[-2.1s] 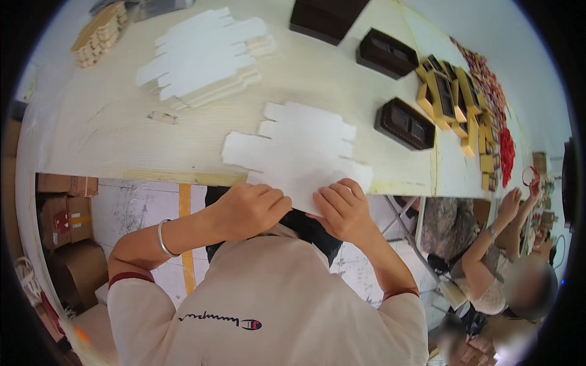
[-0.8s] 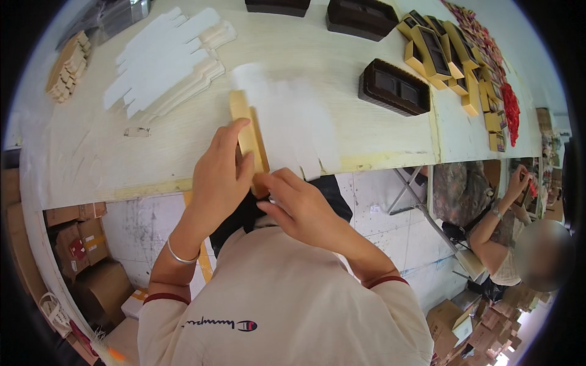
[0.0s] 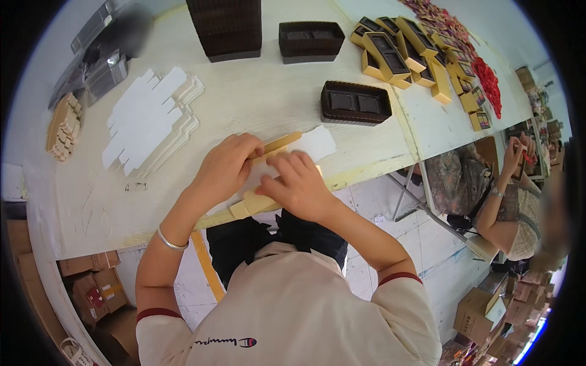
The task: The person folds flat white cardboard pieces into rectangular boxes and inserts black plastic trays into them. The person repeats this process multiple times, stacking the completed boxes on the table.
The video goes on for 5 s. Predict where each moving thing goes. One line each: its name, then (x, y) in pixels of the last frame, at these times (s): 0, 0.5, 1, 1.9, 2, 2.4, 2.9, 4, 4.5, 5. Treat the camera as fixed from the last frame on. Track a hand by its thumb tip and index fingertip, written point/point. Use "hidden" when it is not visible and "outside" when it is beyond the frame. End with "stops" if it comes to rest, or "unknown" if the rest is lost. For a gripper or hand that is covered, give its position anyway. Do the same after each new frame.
white and gold cardboard box: (275, 170) (270, 181) (266, 183) (263, 176) (264, 177) (264, 171) (258, 164) (267, 157) (246, 165) (253, 168)
left hand: (247, 159)/(257, 148) (258, 206)/(256, 189) (259, 209)/(254, 195) (246, 235)/(253, 192) (243, 230)/(252, 194) (265, 213)/(260, 203) (261, 209)/(258, 196) (258, 204)/(253, 199) (252, 202)/(249, 181) (254, 209)/(249, 195)
right hand: (266, 192)/(267, 178) (268, 211)/(265, 200) (284, 203)/(279, 196) (291, 221)/(276, 205) (289, 219)/(279, 205) (273, 214)/(272, 205) (283, 213)/(268, 201) (275, 208)/(267, 197) (268, 199)/(259, 185) (277, 202)/(273, 194)

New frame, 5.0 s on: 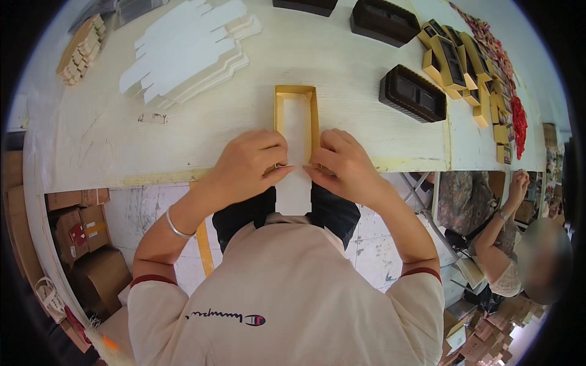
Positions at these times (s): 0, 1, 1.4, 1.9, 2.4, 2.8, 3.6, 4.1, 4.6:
white and gold cardboard box: (296, 128) (292, 127) (291, 123) (287, 136) (307, 126) (307, 125) (310, 137) (316, 152) (314, 155)
black plastic tray: hidden hidden hidden (422, 92) (414, 91) (408, 94) (435, 60) (330, 146) (317, 147)
short stack of black plastic trays: (412, 94) (412, 94) (412, 94) (412, 94) (412, 94) (403, 107) (400, 84) stops
left hand: (285, 172)/(285, 156) (292, 163)/(290, 136) (289, 165)/(286, 159) (268, 161)/(303, 112) (294, 154)/(299, 96) (286, 154)/(291, 103) (287, 164)/(296, 110) (298, 167)/(312, 111) (293, 167)/(303, 121)
right hand: (312, 171)/(312, 161) (304, 160)/(306, 143) (306, 171)/(300, 158) (351, 150)/(335, 133) (423, 114)/(431, 112) (427, 105)/(429, 103) (428, 92)/(433, 93) (329, 119)/(336, 128) (335, 182)/(330, 150)

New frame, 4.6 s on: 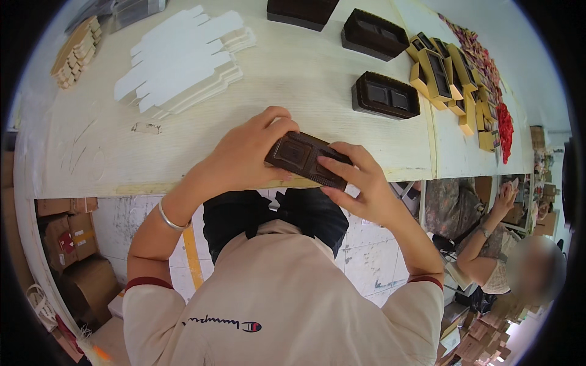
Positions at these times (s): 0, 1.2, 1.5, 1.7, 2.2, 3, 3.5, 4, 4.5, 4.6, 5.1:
white and gold cardboard box: (305, 167) (295, 145) (294, 147) (290, 147) (289, 147) hidden hidden hidden hidden hidden hidden
black plastic tray: (309, 159) (301, 137) (301, 139) (295, 140) (295, 141) hidden hidden hidden hidden hidden hidden
white and gold cardboard box: hidden hidden hidden hidden (180, 54) (180, 54) (179, 50) (171, 51) (212, 127) (256, 165) (273, 157)
left hand: (284, 178)/(295, 133) (307, 176)/(319, 126) (297, 173)/(317, 125) (291, 177)/(312, 128) (269, 165)/(289, 110) outside outside outside (229, 236)/(197, 216) (253, 217)/(241, 201) (269, 196)/(271, 188)
right hand: (324, 192)/(321, 162) (333, 166)/(321, 150) (318, 179)/(316, 156) (301, 179)/(306, 154) (297, 176)/(301, 146) (342, 91)/(347, 70) (220, 78)/(213, 55) (223, 63)/(220, 46) (291, 152)/(285, 150) (312, 187)/(308, 185) (305, 195)/(300, 180)

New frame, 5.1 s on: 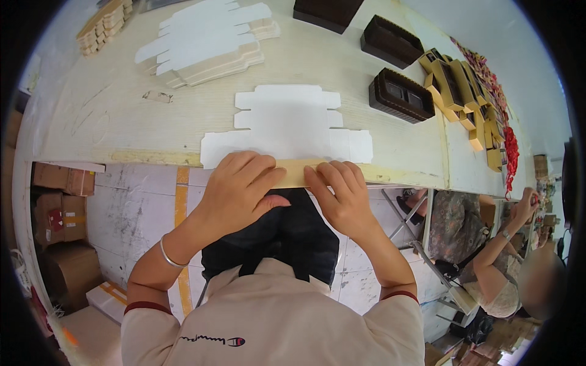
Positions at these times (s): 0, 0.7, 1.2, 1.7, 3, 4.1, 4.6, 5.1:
white and gold cardboard box: (287, 135) (297, 123) (294, 158) (294, 147) (290, 147) (290, 143) (290, 129) (293, 128)
left hand: (276, 184)/(279, 174) (285, 173)/(278, 136) (270, 121)/(292, 105) (282, 134)/(288, 126) (267, 150)/(288, 138) (289, 183)/(286, 177) (292, 161)/(288, 146) (291, 177)/(285, 169)
right hand: (314, 191)/(312, 171) (308, 181)/(315, 177) (333, 201)/(329, 181) (303, 188)/(302, 170) (316, 173)/(307, 154) (311, 198)/(293, 166) (298, 172)/(302, 158) (298, 179)/(296, 167)

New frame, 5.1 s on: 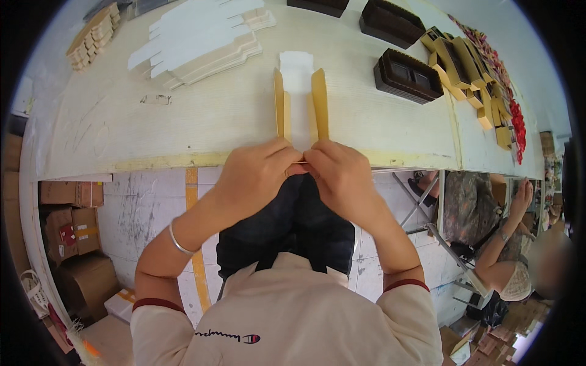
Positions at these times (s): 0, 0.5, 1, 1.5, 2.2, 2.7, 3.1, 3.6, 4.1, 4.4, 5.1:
white and gold cardboard box: (299, 117) (316, 110) (299, 136) (299, 123) (303, 123) (297, 117) (297, 115) (309, 126) (308, 125) (311, 127) (322, 139)
black plastic tray: hidden hidden hidden hidden hidden hidden (410, 73) (410, 72) (416, 69) (367, 118) (329, 129)
left hand: (302, 169)/(294, 161) (291, 147)/(291, 135) (282, 182)/(281, 160) (293, 167)/(295, 160) (293, 154)/(300, 131) (299, 153)/(302, 133) (296, 167)/(297, 149) (286, 154)/(295, 103) (283, 158)/(288, 97) (288, 160)/(296, 97) (300, 159)/(299, 95)
right hand: (308, 170)/(306, 158) (326, 156)/(326, 145) (335, 173)/(323, 154) (316, 177)/(313, 160) (316, 168)/(320, 157) (314, 162)/(307, 143) (310, 161)/(308, 156) (407, 88)/(406, 71) (431, 77)/(436, 76) (370, 89)/(374, 100) (358, 162)/(347, 109)

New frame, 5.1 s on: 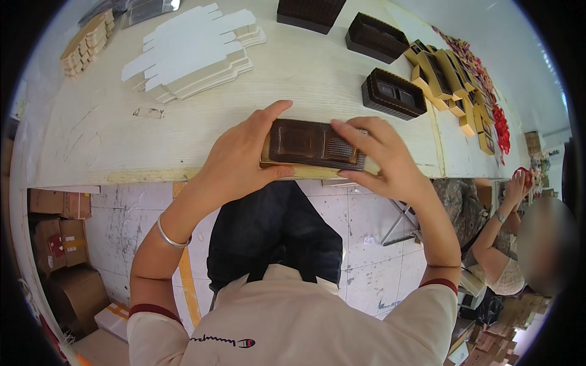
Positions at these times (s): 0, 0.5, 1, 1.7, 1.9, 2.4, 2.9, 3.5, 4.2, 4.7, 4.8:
white and gold cardboard box: (309, 154) (293, 150) (289, 146) (275, 150) (305, 162) (449, 125) stops
black plastic tray: (317, 145) (298, 140) (292, 139) (278, 143) (309, 155) (452, 123) stops
white and gold cardboard box: hidden hidden hidden (197, 45) (197, 45) (187, 42) (237, 63) (275, 131) (293, 128) (276, 168) (276, 160)
left hand: (289, 172)/(288, 111) (278, 170)/(293, 111) (296, 179)/(309, 120) (286, 189)/(296, 118) (280, 179)/(289, 117) (189, 81)/(184, 62) (225, 123)/(223, 119) (274, 181)/(275, 167) (267, 154)/(260, 136) (256, 130)/(277, 110) (259, 129)/(278, 114)
right hand: (344, 175)/(334, 125) (332, 176)/(323, 133) (339, 166)/(315, 142) (289, 193)/(297, 149) (334, 195)/(333, 156) (453, 145)/(461, 131) (415, 167)/(430, 147) (303, 181)/(299, 160) (282, 162)/(276, 134) (321, 200)/(315, 183) (314, 183)/(311, 170)

